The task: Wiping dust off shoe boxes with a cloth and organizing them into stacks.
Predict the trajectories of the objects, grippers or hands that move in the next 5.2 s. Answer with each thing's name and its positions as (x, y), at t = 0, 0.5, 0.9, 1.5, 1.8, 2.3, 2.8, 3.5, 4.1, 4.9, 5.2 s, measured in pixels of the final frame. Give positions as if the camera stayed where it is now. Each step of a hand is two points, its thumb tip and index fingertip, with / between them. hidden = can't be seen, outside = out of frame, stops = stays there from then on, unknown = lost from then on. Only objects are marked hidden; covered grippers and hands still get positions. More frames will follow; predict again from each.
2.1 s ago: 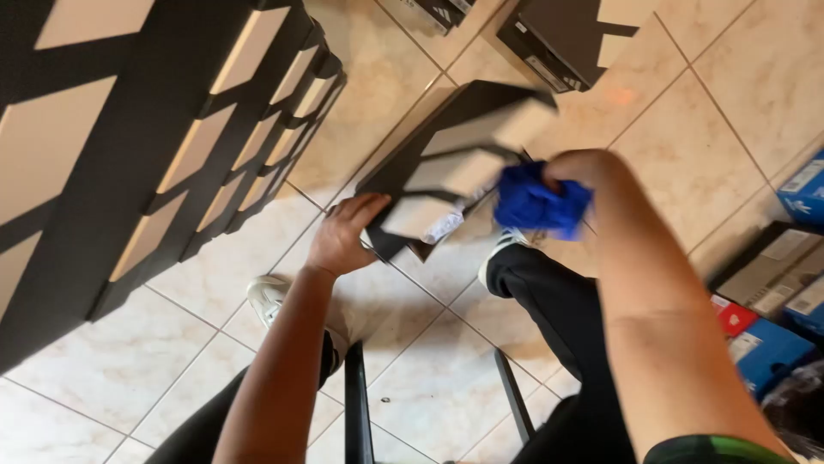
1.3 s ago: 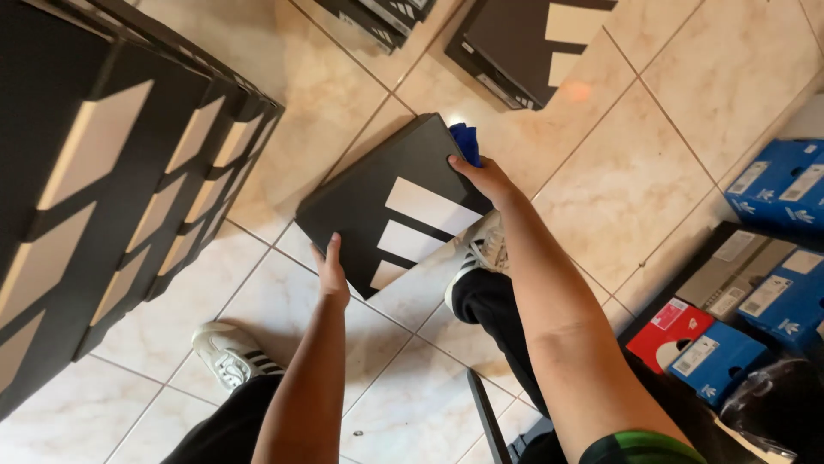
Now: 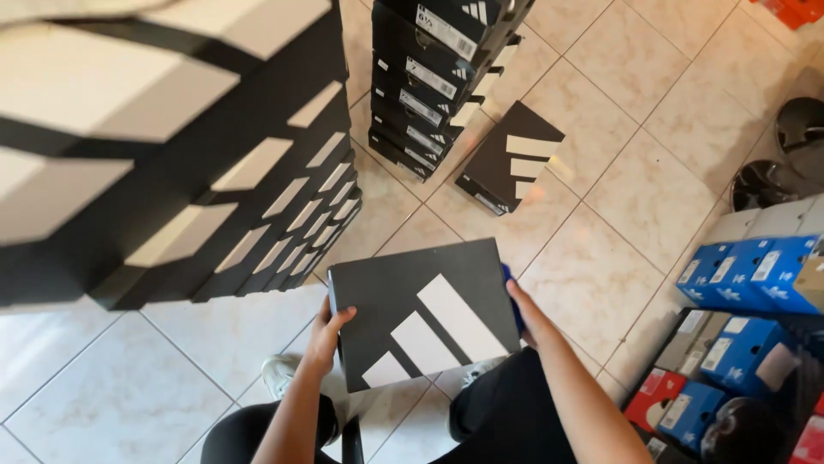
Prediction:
black Adidas shoe box: (422, 313) (493, 303) (715, 206) outside outside outside outside outside outside outside outside
blue cloth: (512, 299) (651, 323) outside outside outside outside outside outside outside outside outside
left hand: (348, 314)/(344, 289) (386, 293)/(378, 263) (781, 18)/(690, 41) outside outside outside outside outside outside outside outside
right hand: (510, 284)/(497, 288) (662, 334)/(619, 308) outside outside outside outside outside outside outside outside outside

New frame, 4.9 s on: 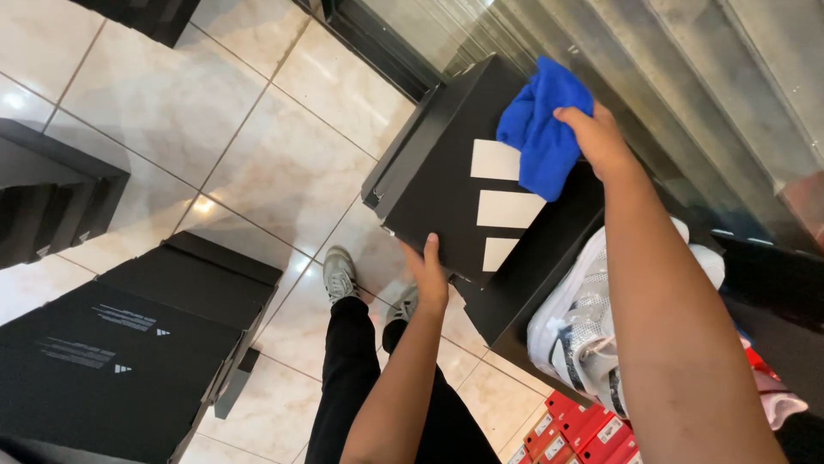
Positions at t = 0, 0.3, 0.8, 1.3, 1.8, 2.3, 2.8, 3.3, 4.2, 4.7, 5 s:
black Adidas shoe box: (470, 174) (470, 171) (471, 171) (465, 184) (461, 189) (471, 187) (459, 193) (479, 164) stops
blue cloth: (545, 126) (550, 122) (531, 115) (531, 127) (530, 133) (540, 130) (524, 126) (460, 261) outside outside outside
left hand: (435, 229)/(399, 222) (433, 223)/(393, 216) (432, 235)/(411, 219) (425, 236)/(390, 226) (422, 246)/(393, 238) (433, 240)/(403, 230) (427, 226)/(378, 219) (440, 264)/(430, 226) outside outside outside
right hand: (549, 109)/(559, 101) (558, 106)/(568, 99) (545, 87)/(540, 95) (535, 98)/(535, 113) (537, 104)/(540, 113) (549, 105)/(549, 108) (542, 120)/(549, 119) (468, 268)/(471, 247) outside/(367, 446) outside outside

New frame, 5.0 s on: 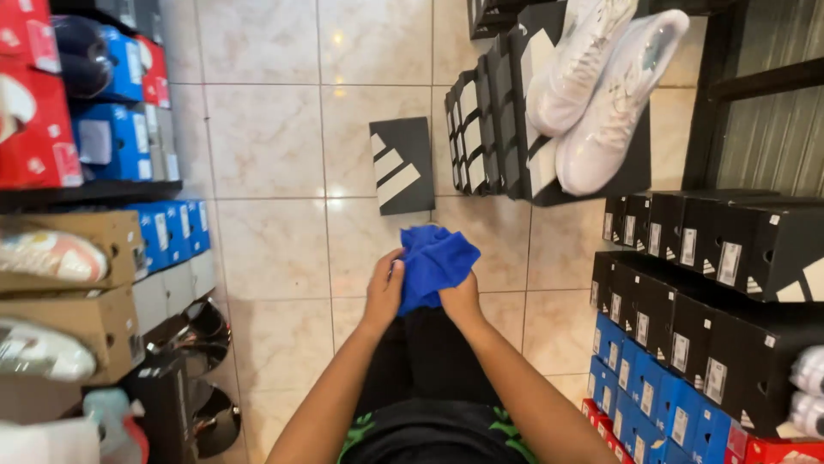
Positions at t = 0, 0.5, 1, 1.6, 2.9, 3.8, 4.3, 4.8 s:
black Adidas shoe box: (402, 166) (402, 166) (401, 158) (401, 161) (406, 159) (403, 169) (403, 171) (360, 180)
blue cloth: (434, 266) (399, 164) (398, 175) (409, 113) (409, 240) (366, 137) (365, 171) (308, 160)
left hand: (400, 262)/(404, 251) (367, 209)/(368, 205) (386, 145)/(371, 124) (386, 146)/(378, 128) (391, 144)/(382, 127) (369, 159)/(368, 139) (374, 166)/(378, 174) (315, 160)/(325, 170)
right hand: (431, 266)/(441, 241) (408, 191)/(417, 169) (390, 199)/(387, 178) (418, 126)/(421, 108) (419, 236)/(415, 225) (405, 174)/(434, 152) (412, 167)/(428, 168) (382, 181)/(410, 172)

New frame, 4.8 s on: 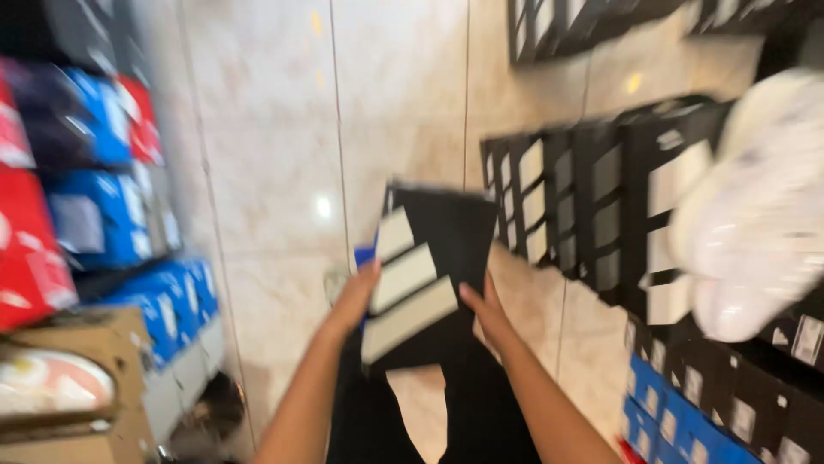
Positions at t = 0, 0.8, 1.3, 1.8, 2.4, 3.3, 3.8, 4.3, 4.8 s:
black Adidas shoe box: (427, 277) outside outside outside outside outside outside outside outside
blue cloth: (364, 256) outside outside outside outside outside outside outside outside
left hand: (378, 264)/(381, 261) outside outside outside outside outside outside outside outside
right hand: (457, 282)/(479, 258) outside outside outside outside outside outside outside outside

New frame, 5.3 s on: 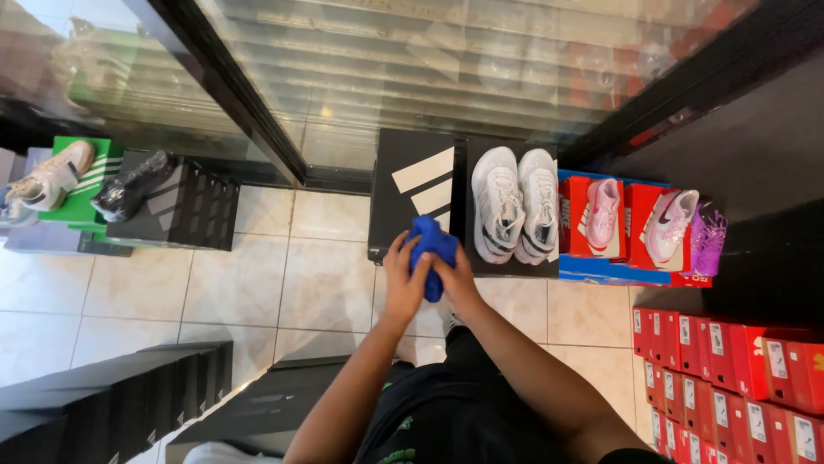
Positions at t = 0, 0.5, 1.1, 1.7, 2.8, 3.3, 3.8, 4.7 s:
blue cloth: (431, 254) (428, 311) (360, 427) outside (327, 374) (318, 365) (385, 381) (314, 448)
white plastic-wrapped sneaker: outside outside outside outside (338, 438) outside (341, 428) (308, 436)
left hand: (429, 256)/(422, 237) (425, 328)/(413, 306) outside outside outside/(327, 429) outside outside/(330, 443) outside/(319, 423)
right hand: (424, 253)/(433, 238) (427, 317)/(425, 292) (361, 432)/(348, 407) outside (336, 403)/(332, 358) (326, 383)/(328, 362) (335, 386)/(331, 375) outside/(313, 438)

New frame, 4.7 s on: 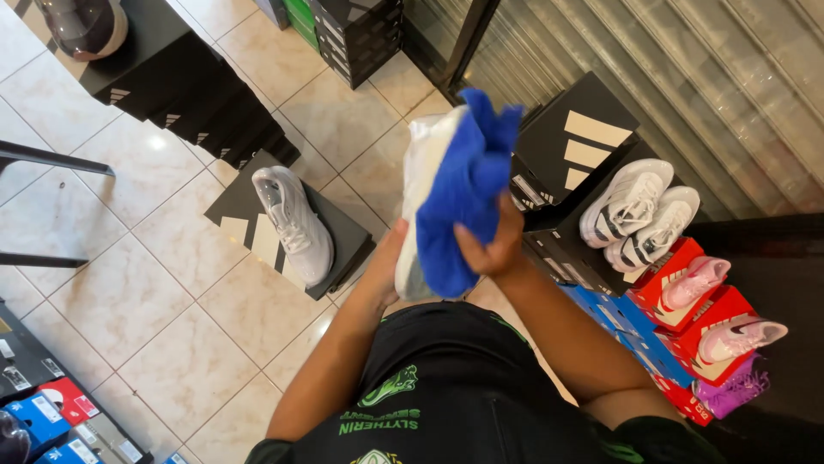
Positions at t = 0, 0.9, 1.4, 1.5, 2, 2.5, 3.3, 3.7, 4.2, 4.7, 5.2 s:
blue cloth: (466, 187) (520, 214) (455, 262) (486, 228) (504, 244) (599, 212) (578, 206) (558, 196) (561, 170) (557, 165) (594, 164)
white plastic-wrapped sneaker: (425, 200) (468, 201) (404, 192) (407, 203) (475, 208) (591, 192) (601, 126) (565, 140) (588, 124) (585, 116) (609, 96)
left hand: (402, 220)/(422, 208) (402, 196)/(425, 157) (390, 209)/(412, 198) (391, 213)/(412, 197) (451, 220)/(440, 185) (617, 214)/(588, 156) (575, 134)/(606, 152) (553, 148)/(553, 170) (588, 129)/(573, 108) (586, 125)/(567, 114) (598, 97)/(601, 98)
right hand: (446, 229)/(473, 178) (503, 205)/(495, 200) (438, 295)/(440, 252) (457, 257)/(469, 228) (475, 280)/(492, 248) (596, 219)/(594, 209) (596, 181)/(574, 193) (580, 166)/(565, 194) (571, 136)/(587, 152) (561, 135)/(580, 140) (601, 143)/(609, 151)

